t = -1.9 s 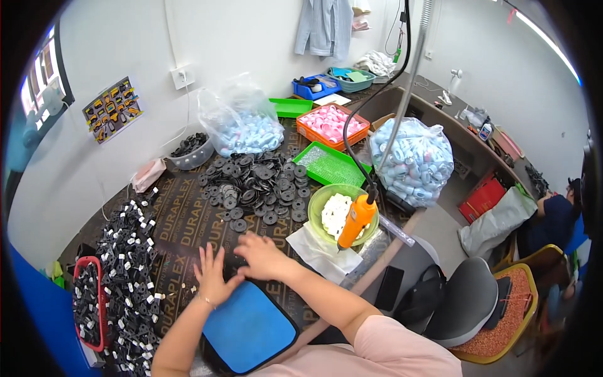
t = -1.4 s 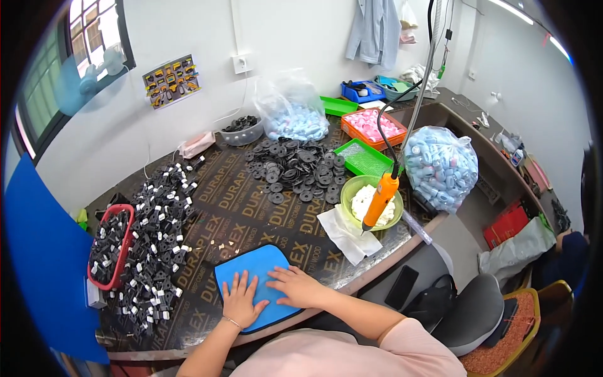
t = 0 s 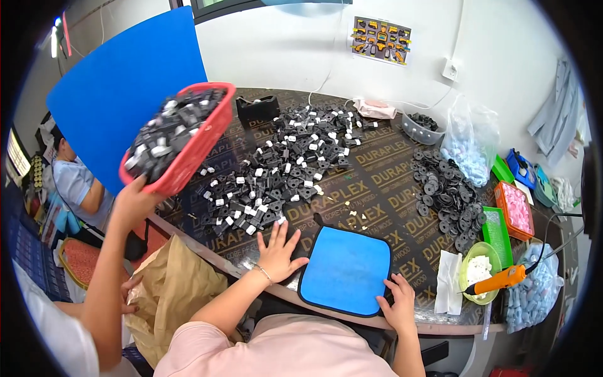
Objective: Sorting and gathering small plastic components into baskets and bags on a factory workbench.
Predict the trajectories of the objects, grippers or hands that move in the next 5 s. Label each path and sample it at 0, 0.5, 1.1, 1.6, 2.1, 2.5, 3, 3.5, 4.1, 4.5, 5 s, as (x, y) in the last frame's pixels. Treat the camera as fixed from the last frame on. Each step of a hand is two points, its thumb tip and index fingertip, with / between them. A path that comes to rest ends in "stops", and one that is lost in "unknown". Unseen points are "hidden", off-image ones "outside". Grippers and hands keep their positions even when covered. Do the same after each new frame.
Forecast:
red plastic basket: (181, 139) (181, 139) (181, 139) (181, 139) (181, 139) (181, 139) (170, 259) (357, 224) (347, 236) stops
bunch of black and white plastic components: (283, 165) (283, 165) (283, 165) (283, 165) (283, 165) (283, 165) (283, 165) (283, 165) (283, 165) (260, 174) (315, 164)
left hand: (309, 262)/(300, 232) (258, 227)/(233, 207) (237, 232)/(211, 216) (245, 237)/(216, 209) (234, 234)/(198, 201) (243, 278)/(236, 271) (235, 339)/(234, 335) (246, 251)/(210, 220) (241, 214)/(226, 169) (260, 190)/(245, 153) (325, 196)/(294, 150)
right hand: (379, 299)/(387, 283) (381, 299)/(387, 281) (385, 297)/(391, 280) (384, 299)/(391, 281) (383, 294)/(390, 274) (267, 292)/(255, 250) (211, 252)/(224, 207) (409, 186)/(412, 153) (269, 173)/(283, 147) (264, 179)/(268, 149) (328, 183)/(320, 141)

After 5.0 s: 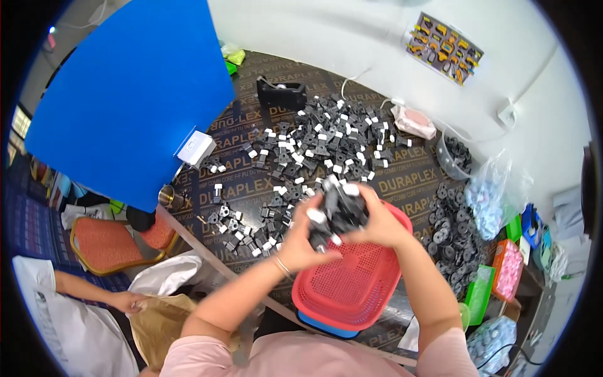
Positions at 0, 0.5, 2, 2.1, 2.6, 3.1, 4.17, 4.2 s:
bunch of black and white plastic components: (336, 212) (346, 254) stops
left hand: (337, 257)/(317, 195) (285, 200)/(262, 152) (299, 250)/(278, 200) (301, 238)/(283, 189) (327, 219)/(309, 175) (244, 245)/(216, 200) (357, 277)/(342, 225) (354, 281)/(341, 231)
right hand: (344, 240)/(348, 184) (363, 158)/(376, 129) (321, 210)/(309, 168) (314, 213)/(298, 174) (328, 207)/(320, 166) (348, 187)/(339, 148) (355, 257)/(339, 209) (359, 260)/(346, 210)

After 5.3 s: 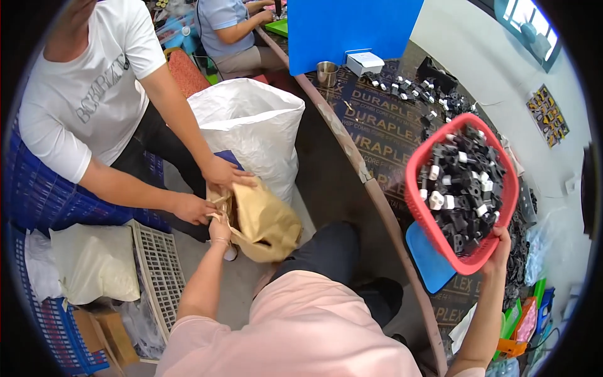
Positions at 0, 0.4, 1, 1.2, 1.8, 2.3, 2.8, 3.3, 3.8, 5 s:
red plastic basket: (462, 192) (353, 169) (313, 179) (299, 178) (449, 108) (491, 104) (480, 108) (519, 168) (486, 173) (482, 137)
brown paper bag: (259, 221) (266, 231) (267, 208) (262, 206) (276, 203) (327, 171) stops
bunch of black and white plastic components: (464, 188) (354, 165) (299, 173) (281, 217) stops
bunch of black and white plastic components: hidden hidden hidden hidden hidden (467, 108) (467, 108) (467, 108) (462, 142) (460, 127)
left hand: (221, 216)/(218, 217) (249, 246)/(249, 248) (268, 250)/(267, 249) (268, 245)/(267, 249) (259, 231)/(240, 226) (374, 99)/(367, 83) (402, 102)/(397, 86) (384, 178)/(397, 130) (441, 155)/(438, 133) (448, 116)/(446, 115)
right hand: (492, 227)/(489, 221) (400, 191)/(394, 178) (318, 216)/(347, 183) (309, 226)/(327, 190) (469, 153)/(485, 127) (487, 118)/(493, 95) (479, 121)/(478, 94) (523, 160)/(534, 145) (501, 157)/(507, 155) (493, 121)/(493, 125)

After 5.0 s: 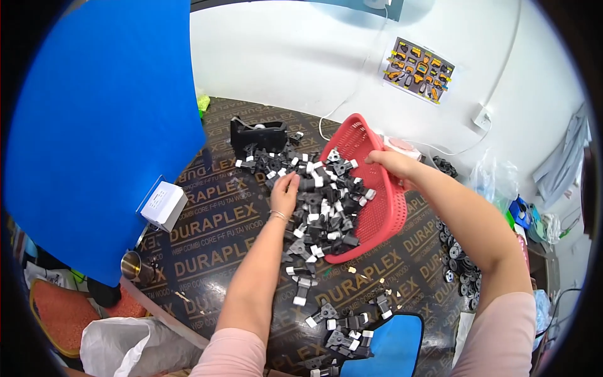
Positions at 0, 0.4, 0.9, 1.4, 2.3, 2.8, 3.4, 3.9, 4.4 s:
red plastic basket: (363, 190) (369, 214) (312, 277) (233, 361) (335, 232) (395, 149) (330, 119) (370, 140) (326, 125)
bunch of black and white plastic components: (325, 203) (355, 218) (291, 317) outside hidden hidden hidden hidden hidden
left hand: (301, 180)/(296, 176) (363, 172)/(354, 171) outside outside outside/(221, 369) (224, 268)/(206, 250) (261, 157)/(251, 152) (251, 155)/(253, 160) (295, 167)/(293, 166)
right hand: (367, 160)/(367, 157) (402, 199)/(388, 199) (403, 255)/(380, 246) (277, 370)/(273, 314) (367, 338)/(439, 229) (399, 172)/(396, 138) (338, 137)/(327, 106) (381, 130)/(369, 103) (321, 108)/(315, 93)

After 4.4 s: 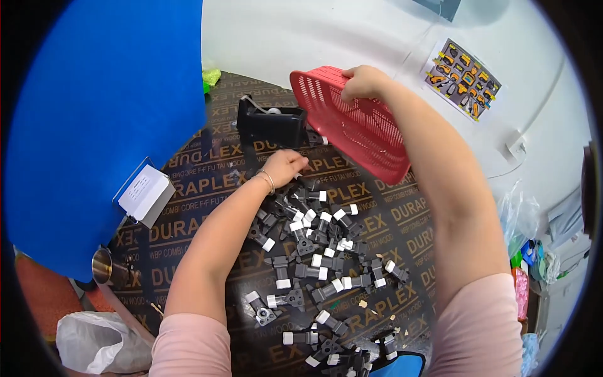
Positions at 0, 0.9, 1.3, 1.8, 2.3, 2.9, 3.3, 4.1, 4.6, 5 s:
red plastic basket: (352, 124) (416, 238) (387, 234) (442, 257) (412, 283) (392, 280) (242, 374) outside (453, 256) (441, 277)
bunch of black and white plastic components: (311, 236) (315, 275) (389, 254) (435, 269) (416, 353) outside hidden hidden hidden hidden
left hand: (306, 168)/(304, 165) (267, 188)/(272, 185) (362, 169)/(369, 171) (299, 371)/(301, 300) (368, 328)/(345, 290) (448, 330)/(451, 304) outside outside outside/(186, 357) (281, 282)/(266, 230)
right hand: (350, 103)/(344, 83) (444, 216)/(439, 184) (424, 215)/(414, 201) (486, 258)/(474, 249) (450, 270)/(441, 229) (450, 289)/(439, 279) outside outside (465, 294)/(464, 283) (374, 268)/(347, 223)

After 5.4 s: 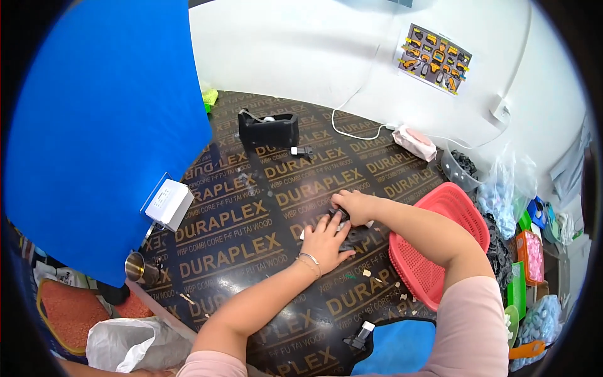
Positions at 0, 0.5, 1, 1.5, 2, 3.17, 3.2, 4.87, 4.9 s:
red plastic basket: (437, 243) (437, 243) (437, 243) (437, 243) (437, 243) (292, 234) (289, 236) (260, 201) (260, 201)
handful of black and white plastic components: (334, 229) (328, 256) (268, 345) outside hidden hidden hidden hidden hidden
handful of black and white plastic components: (361, 336) (361, 336) (357, 335) (383, 297) outside hidden hidden hidden hidden
left hand: (351, 253)/(349, 224) (340, 266)/(346, 258) (266, 339)/(268, 304) outside outside outside outside (168, 374)/(167, 365) (173, 375)/(173, 368)
right hand: (350, 219)/(332, 202) (316, 171)/(311, 162) (369, 333)/(362, 330) (363, 317)/(364, 294) outside (304, 300)/(296, 285) (301, 306)/(292, 286) (218, 364)/(216, 352) (224, 371)/(219, 356)

